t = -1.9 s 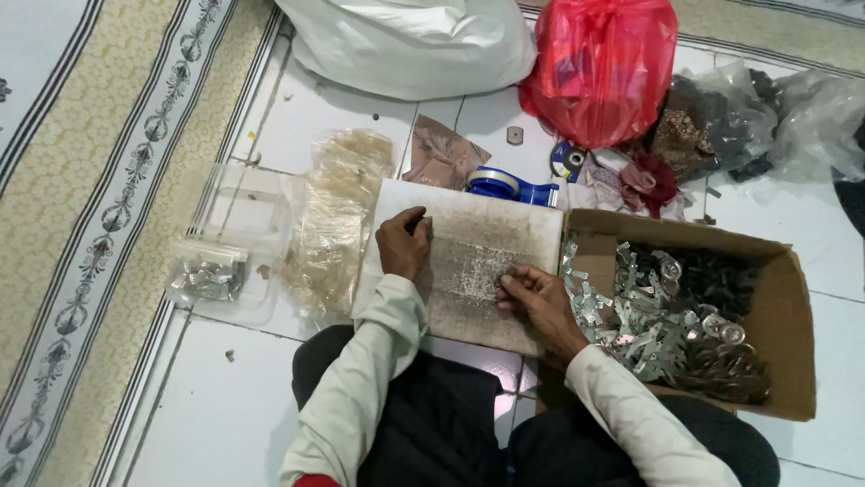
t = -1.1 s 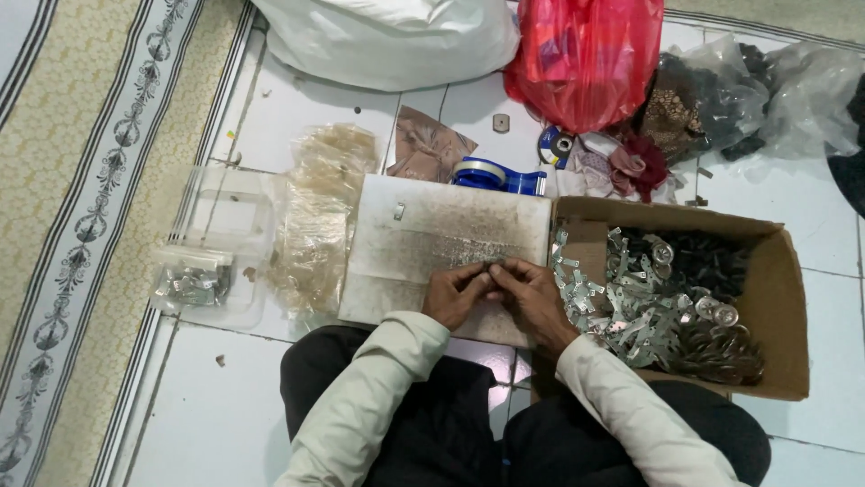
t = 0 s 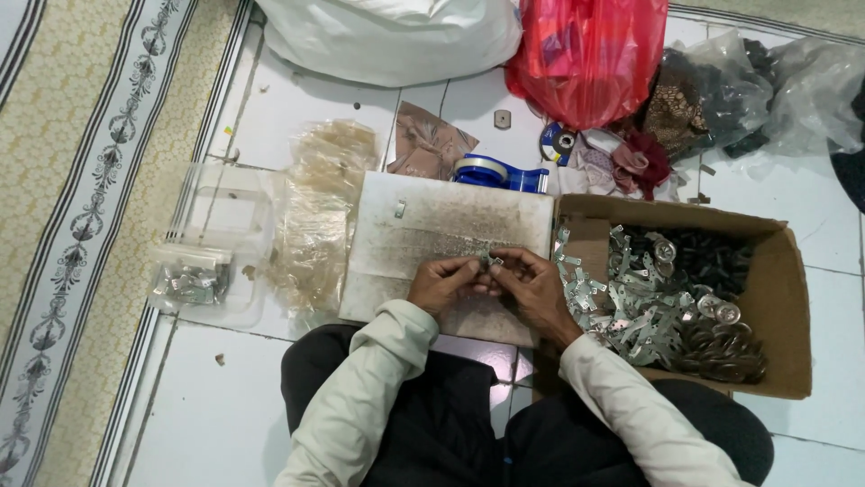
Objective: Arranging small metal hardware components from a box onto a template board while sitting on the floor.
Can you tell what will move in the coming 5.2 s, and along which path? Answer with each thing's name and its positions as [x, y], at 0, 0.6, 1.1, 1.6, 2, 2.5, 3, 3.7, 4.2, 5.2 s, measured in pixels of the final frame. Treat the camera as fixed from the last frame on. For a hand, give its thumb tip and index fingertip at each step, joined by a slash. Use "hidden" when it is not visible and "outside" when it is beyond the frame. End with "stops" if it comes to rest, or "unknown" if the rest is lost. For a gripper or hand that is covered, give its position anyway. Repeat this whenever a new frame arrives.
small silver metal clip: hidden hidden hidden hidden [478, 261] [462, 249] [411, 220] [398, 220] stops
small silver metal clip: [488, 261] [487, 261] [488, 263] [487, 262] [491, 262] [491, 255] [442, 215] [420, 213] [420, 213] [409, 213]
left hand: [481, 265]/[483, 258] [485, 271]/[484, 261] [488, 272]/[484, 262] [483, 271]/[482, 264] [479, 267]/[471, 251] [460, 253]/[459, 248] [411, 225]/[407, 215] [399, 225]/[397, 219] stops
right hand: [492, 269]/[491, 251] [493, 266]/[491, 253] [489, 268]/[491, 258] [488, 267]/[488, 257] [492, 265]/[494, 263] [491, 267]/[493, 252] [439, 222]/[438, 206] [431, 216]/[427, 206] [434, 224]/[442, 208] [419, 220]/[420, 202]

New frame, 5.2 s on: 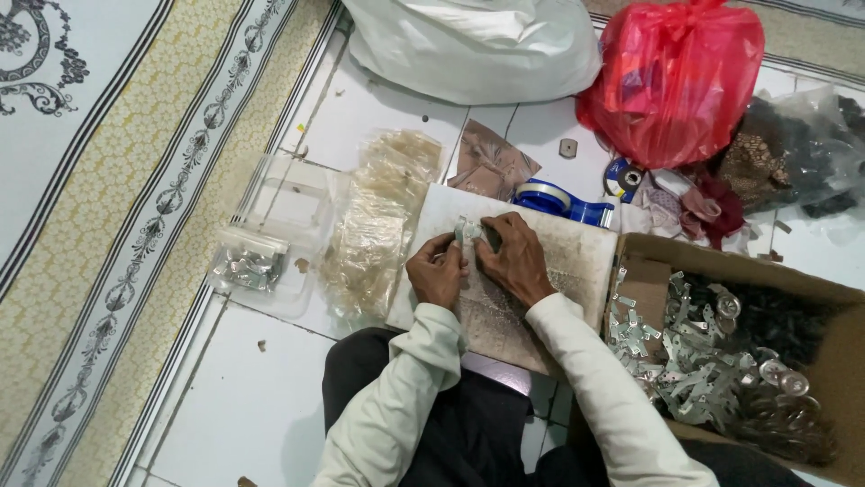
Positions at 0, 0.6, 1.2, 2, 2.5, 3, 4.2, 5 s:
small silver metal clip: hidden [498, 246] [503, 249] [506, 256] [508, 254] [495, 254] [484, 235] [481, 231]
small silver metal clip: hidden hidden hidden hidden hidden [507, 254] [495, 235] [489, 234]
left hand: [457, 244]/[455, 237] [488, 250]/[484, 240] [499, 256]/[495, 242] [501, 258]/[503, 247] [498, 256]/[506, 254] [494, 252]/[495, 247] [480, 255]/[481, 246] [612, 287]/[607, 291]
right hand: [480, 240]/[484, 223] [508, 241]/[503, 226] [506, 261]/[513, 233] [510, 267]/[513, 241] [514, 259]/[518, 237] [509, 263]/[514, 245] [500, 243]/[498, 224] [634, 301]/[635, 292]

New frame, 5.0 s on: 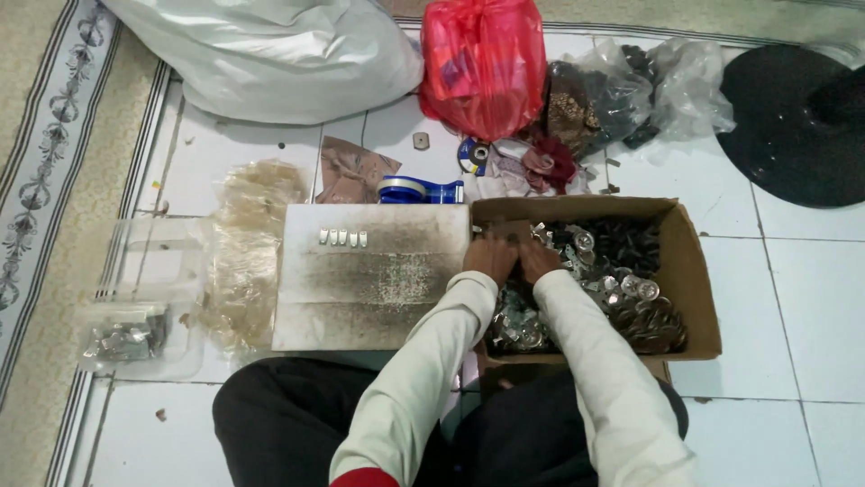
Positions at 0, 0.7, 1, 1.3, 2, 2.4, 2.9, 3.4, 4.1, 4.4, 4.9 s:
small silver metal clip: hidden hidden hidden hidden [454, 244] [385, 244] stops
small silver metal clip: hidden hidden hidden hidden [530, 234] [424, 243] [408, 233] [394, 238] stops
left hand: [503, 256]/[500, 261] [500, 259]/[497, 265] [499, 253]/[499, 264] [499, 253]/[498, 263] [454, 253]/[450, 248] [386, 247]/[384, 246] [387, 248]/[382, 246] [381, 256]/[382, 247] [381, 258]/[380, 245] [430, 260]/[432, 252] [499, 248]/[496, 255]
right hand: [524, 263]/[524, 255] [524, 264]/[524, 250] [522, 266]/[515, 255] [528, 269]/[525, 261] [524, 240]/[529, 235] [424, 251]/[422, 241] [411, 245]/[408, 226] [407, 248]/[399, 224] [407, 247]/[402, 226] [504, 231]/[504, 215] [510, 261]/[510, 256]

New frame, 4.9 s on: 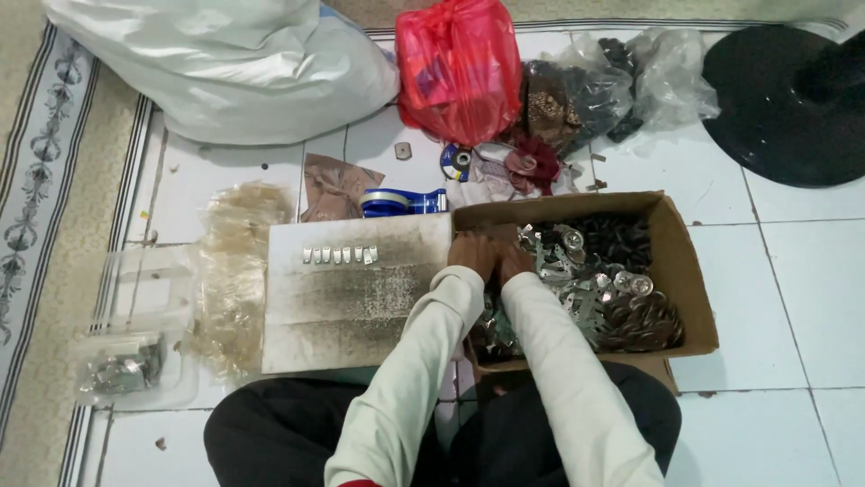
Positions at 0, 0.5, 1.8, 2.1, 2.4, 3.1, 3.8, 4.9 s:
left hand: [483, 252]/[481, 259] [481, 258]/[475, 252] [491, 253]/[487, 262] [491, 254]/[489, 261] [499, 249]/[494, 253] [382, 248]/[382, 243] [382, 250]/[379, 246] [395, 263]/[395, 245]
right hand: [498, 263]/[498, 259] [503, 252]/[498, 251] [504, 263]/[506, 257] [507, 268]/[506, 268] [517, 257]/[519, 255] [416, 257]/[419, 251] [414, 243]/[413, 233] [414, 249]/[404, 231]

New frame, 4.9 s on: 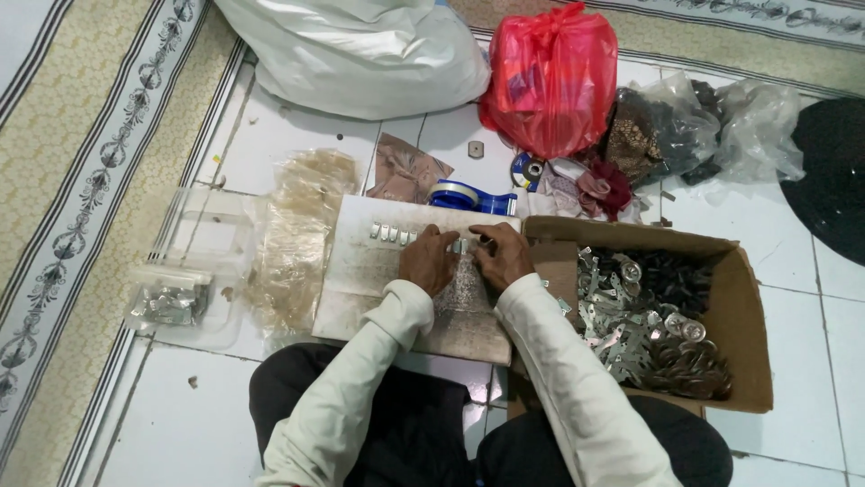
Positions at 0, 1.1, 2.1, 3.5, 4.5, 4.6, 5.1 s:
small silver metal clip: hidden hidden [562, 266] [475, 236] [474, 248] [473, 248] [482, 249]
small silver metal clip: hidden hidden [561, 274] [497, 245] [505, 243] [494, 249] [494, 250]
left hand: [455, 258]/[458, 240] [542, 276]/[535, 287] [561, 261]/[559, 256] [473, 237]/[473, 229] [472, 256]/[475, 240] [471, 260]/[476, 241] [483, 260]/[489, 249]
right hand: [476, 248]/[470, 228] [556, 290]/[556, 286] [553, 282]/[559, 275] [499, 245]/[499, 245] [506, 245]/[500, 233] [499, 246]/[495, 237] [503, 257]/[498, 242]

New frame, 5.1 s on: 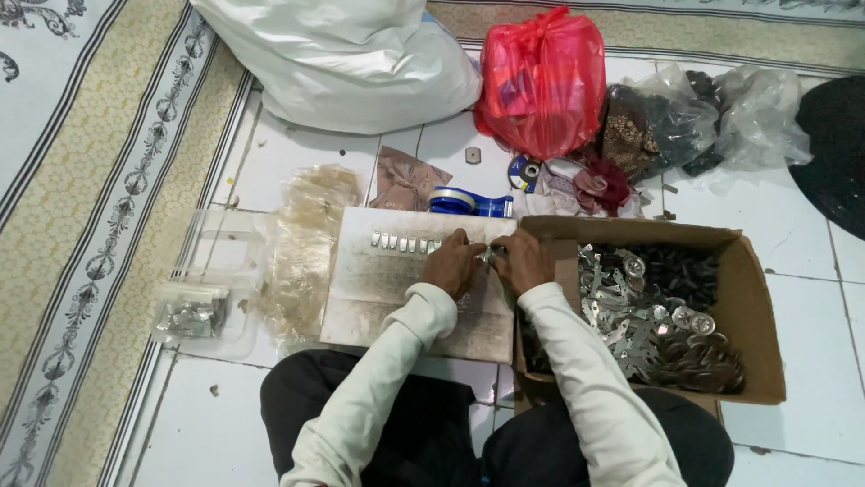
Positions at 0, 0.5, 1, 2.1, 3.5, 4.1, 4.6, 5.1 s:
small silver metal clip: hidden hidden hidden [569, 301] [546, 273] [451, 283] [401, 284] [384, 267]
left hand: [479, 262]/[485, 251] [482, 256]/[484, 247] [550, 295]/[549, 296] [563, 292]/[561, 294] [538, 263]/[535, 253] [445, 278]/[441, 266] [395, 285]/[392, 276] [372, 266]/[368, 257]
right hand: [499, 258]/[493, 244] [521, 245]/[514, 229] [566, 292]/[570, 282] [579, 288]/[586, 286] [553, 273]/[558, 274] [451, 290]/[456, 282] [407, 284]/[413, 288] [391, 266]/[398, 263]

